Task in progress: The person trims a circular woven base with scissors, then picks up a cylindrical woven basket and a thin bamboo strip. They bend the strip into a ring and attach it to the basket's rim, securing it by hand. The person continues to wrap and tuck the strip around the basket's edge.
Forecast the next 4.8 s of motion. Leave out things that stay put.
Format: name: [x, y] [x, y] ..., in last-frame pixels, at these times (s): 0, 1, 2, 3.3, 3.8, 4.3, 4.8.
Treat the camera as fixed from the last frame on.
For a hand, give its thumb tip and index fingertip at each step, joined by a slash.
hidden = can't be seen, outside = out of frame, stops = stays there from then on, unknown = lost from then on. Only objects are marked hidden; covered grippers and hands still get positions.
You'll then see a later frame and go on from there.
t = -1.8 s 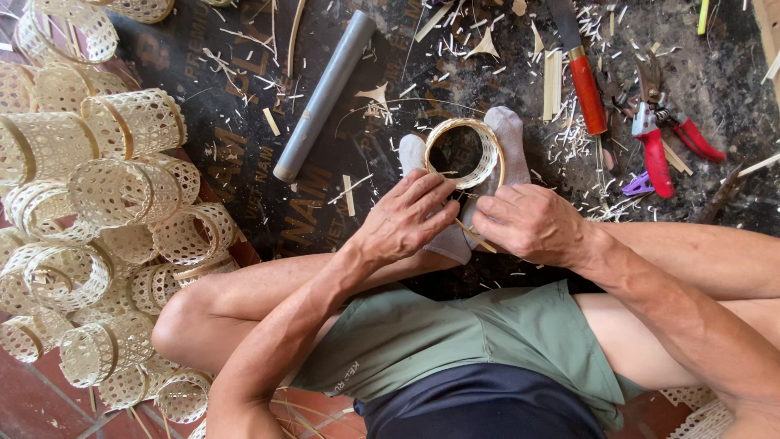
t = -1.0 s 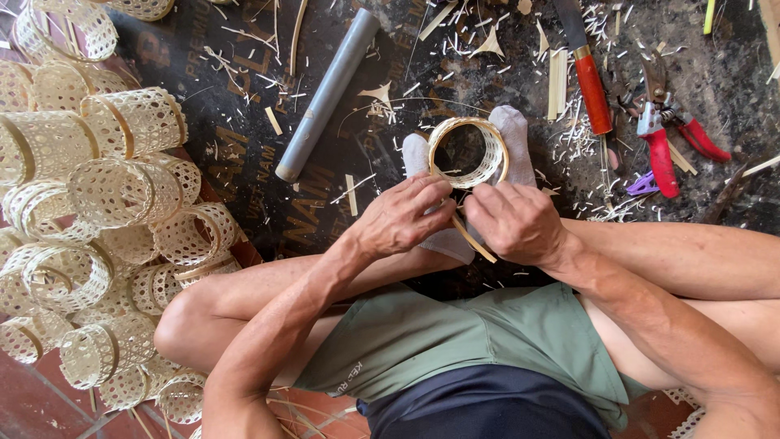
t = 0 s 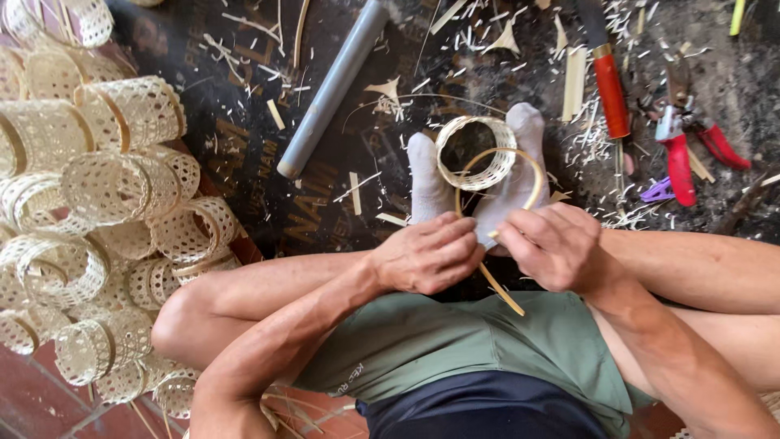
cylindrical woven basket: [475, 152] [475, 158] [471, 195] [472, 146] [479, 145] [468, 151] [483, 165]
thin bamboo strip: [497, 150] [289, 133] [307, 120] [317, 117] [328, 121] [350, 139] [357, 141]
left hand: [458, 267]/[479, 246] [365, 206]/[365, 197] [378, 231]/[386, 216] [384, 230]/[389, 221] [391, 235]/[395, 227] [404, 241]/[407, 233] [410, 241]/[414, 233]
right hand: [509, 235]/[506, 223] [482, 212]/[477, 192] [495, 249]/[485, 233] [440, 179]/[451, 184] [441, 174]/[453, 169] [491, 109]/[498, 128] [514, 134]/[512, 145]

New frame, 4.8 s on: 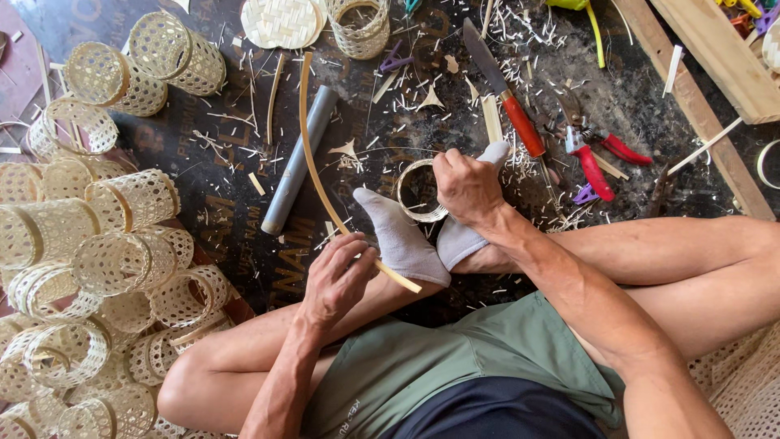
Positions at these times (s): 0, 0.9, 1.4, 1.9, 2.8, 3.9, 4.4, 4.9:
cylindrical woven basket: [423, 190] [424, 194] [424, 189] [424, 189] [424, 189] [425, 181] [427, 184] [435, 176]
thin bamboo strip: [317, 185] [347, 164] [361, 207] [438, 191] [422, 159] [424, 154] [424, 156] [437, 155]
left hand: [374, 260]/[373, 250] [396, 242]/[402, 226] [353, 324]/[356, 297] [372, 312]/[386, 287] [410, 256]/[415, 234] [414, 247]/[412, 221] [404, 184]/[405, 161] [413, 170]/[421, 145]
right hand: [446, 164]/[448, 173] [439, 167]/[438, 164] [478, 75]/[460, 74] [564, 193]/[535, 176] [440, 247]/[431, 233] [420, 231]/[415, 218] [428, 238]/[419, 224] [407, 222]/[409, 211]

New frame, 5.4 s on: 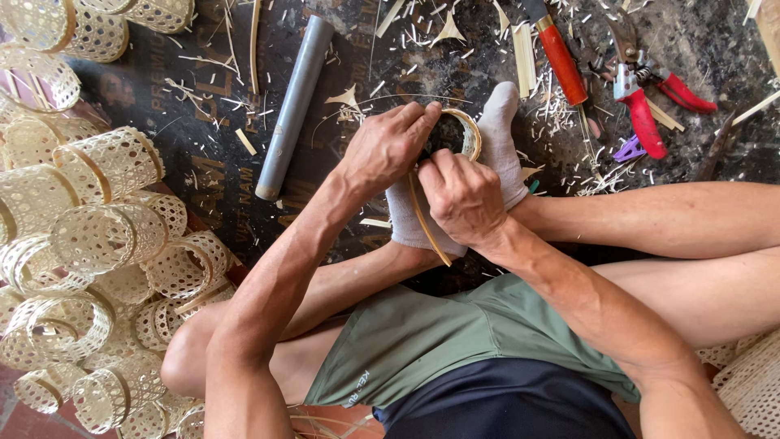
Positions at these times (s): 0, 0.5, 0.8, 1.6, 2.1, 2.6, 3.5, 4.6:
cylindrical woven basket: [453, 137] [448, 137] [444, 141] [440, 144] [440, 147] [436, 144] [434, 136] [433, 144]
thin bamboo strip: [456, 112] [445, 113] [439, 113] [433, 120] stops
left hand: [424, 131]/[436, 99] [422, 134]/[428, 103] [419, 131]/[424, 105] [428, 205]/[437, 181] [429, 200]/[438, 177] [430, 192]/[434, 168] [429, 198]/[429, 178] [427, 194]/[424, 182]
right hand: [429, 175]/[434, 173] [443, 182]/[445, 184] [444, 194]/[442, 181] [477, 185]/[462, 172] [495, 189]/[467, 168] [471, 181]/[471, 171] [459, 191]/[461, 175] [459, 187]/[470, 176]

